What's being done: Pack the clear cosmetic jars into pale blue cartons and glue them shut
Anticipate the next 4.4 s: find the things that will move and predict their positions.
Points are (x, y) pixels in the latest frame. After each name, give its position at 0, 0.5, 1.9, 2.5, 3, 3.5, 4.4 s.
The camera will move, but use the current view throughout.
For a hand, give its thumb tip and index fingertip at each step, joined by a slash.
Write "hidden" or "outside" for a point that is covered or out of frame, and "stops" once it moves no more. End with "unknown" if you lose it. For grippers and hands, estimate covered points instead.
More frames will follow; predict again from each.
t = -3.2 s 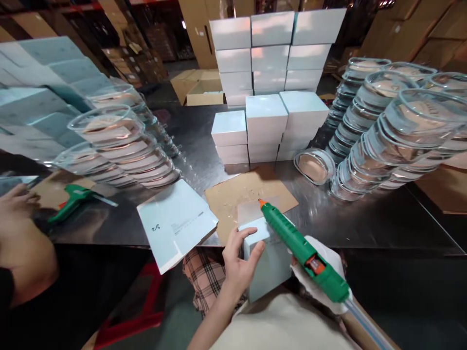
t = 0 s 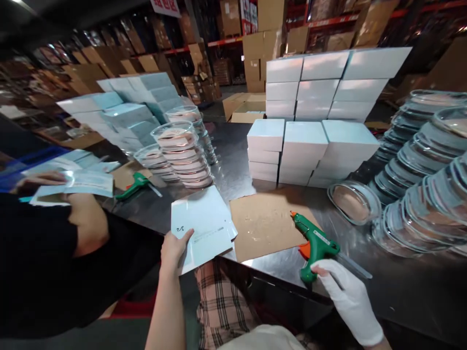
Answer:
green hot glue gun: (317, 241) (321, 243) (321, 243) (325, 241) (312, 317) (341, 272) (320, 243)
pale blue carton: (200, 228) (263, 290) (287, 301) (271, 301) (291, 301) (279, 301) (282, 312)
left hand: (190, 231)/(176, 230) (237, 290)/(242, 285) (266, 320)/(261, 290) (260, 285)/(254, 270) (281, 284)/(276, 268) (268, 282)/(262, 269) (264, 284)/(256, 259)
right hand: (322, 272)/(316, 274) (292, 267)/(290, 260) (319, 287)/(331, 268) (320, 259)/(323, 261) (308, 309)/(306, 311) (321, 278)/(321, 285) (305, 307)/(293, 276)

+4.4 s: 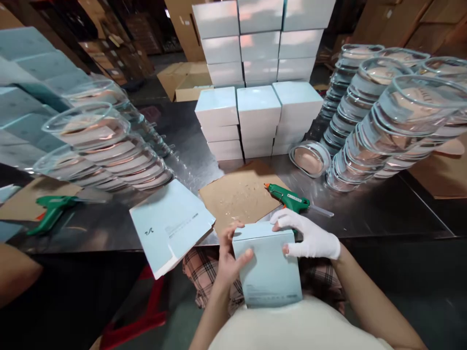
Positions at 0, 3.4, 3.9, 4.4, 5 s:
green hot glue gun: (289, 198) (320, 212) (297, 240) (290, 196) (290, 194)
pale blue carton: (267, 264) (268, 253) (267, 255) stops
left hand: (249, 249)/(238, 232) (259, 240)/(252, 230) (260, 243)/(253, 233) (250, 244)/(241, 233) (244, 238)/(220, 221)
right hand: (285, 252)/(272, 233) (303, 231)/(298, 222) (298, 248)/(301, 250) (289, 195)/(288, 206) (296, 243)/(273, 220)

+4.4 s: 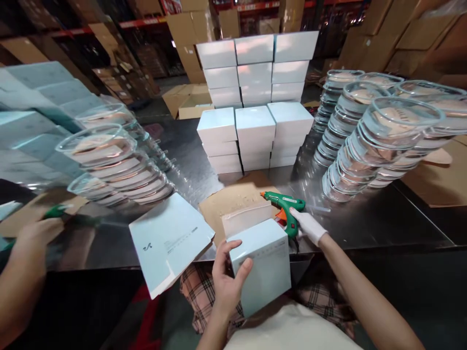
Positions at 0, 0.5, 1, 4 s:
pale blue carton: (260, 264) (262, 268) (263, 268) (293, 101)
pale blue carton: (170, 241) (170, 241) (170, 241) (276, 265)
left hand: (247, 256)/(239, 245) (241, 250)/(218, 233) (246, 251)/(245, 249) unknown
right hand: (285, 206)/(285, 217) (292, 253)/(269, 231) (277, 250)/(277, 240) (302, 248)/(306, 258)

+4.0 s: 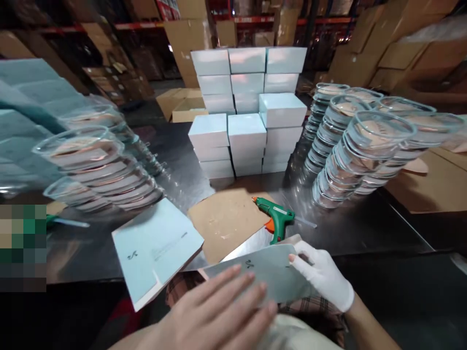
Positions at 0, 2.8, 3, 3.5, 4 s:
green hot glue gun: (277, 215) hidden (304, 264) (295, 254) (279, 220)
pale blue carton: (263, 274) (257, 281) (260, 281) (259, 279) (254, 283)

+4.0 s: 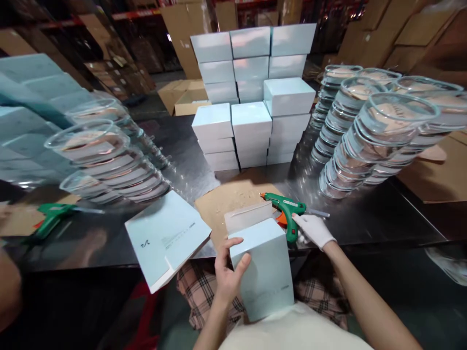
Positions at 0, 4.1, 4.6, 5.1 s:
pale blue carton: (263, 267) (258, 240) (256, 240) (254, 240)
left hand: (246, 251)/(241, 242) (230, 264)/(227, 236) unknown
right hand: (287, 210)/(292, 219) (309, 238)/(304, 207) (303, 228)/(286, 211) (270, 219)/(279, 198)

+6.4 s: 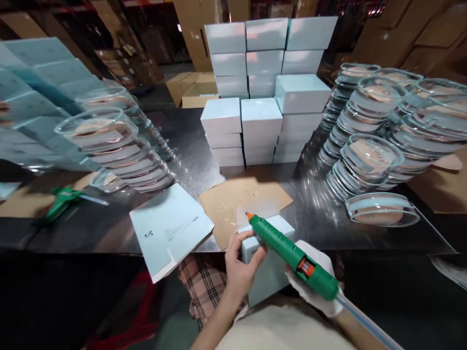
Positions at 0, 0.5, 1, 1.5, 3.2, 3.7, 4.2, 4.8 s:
green hot glue gun: hidden (314, 231) (288, 208) (292, 207) stops
pale blue carton: (269, 261) (264, 259) (264, 266) (267, 265) (294, 55) (291, 64) (289, 72) (267, 97)
left hand: (262, 245)/(254, 237) (257, 247)/(249, 240) (251, 247)/(244, 241) (251, 247)/(233, 230) (265, 120)/(265, 104) (257, 122)/(266, 117) (264, 143)/(263, 115) (260, 139)/(255, 133)

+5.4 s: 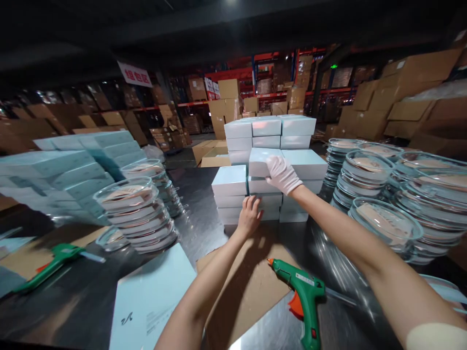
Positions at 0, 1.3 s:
pale blue carton: (266, 161) (264, 174)
pale blue carton: (148, 299) outside
left hand: (261, 208)/(262, 198) outside
right hand: (268, 176)/(266, 162) outside

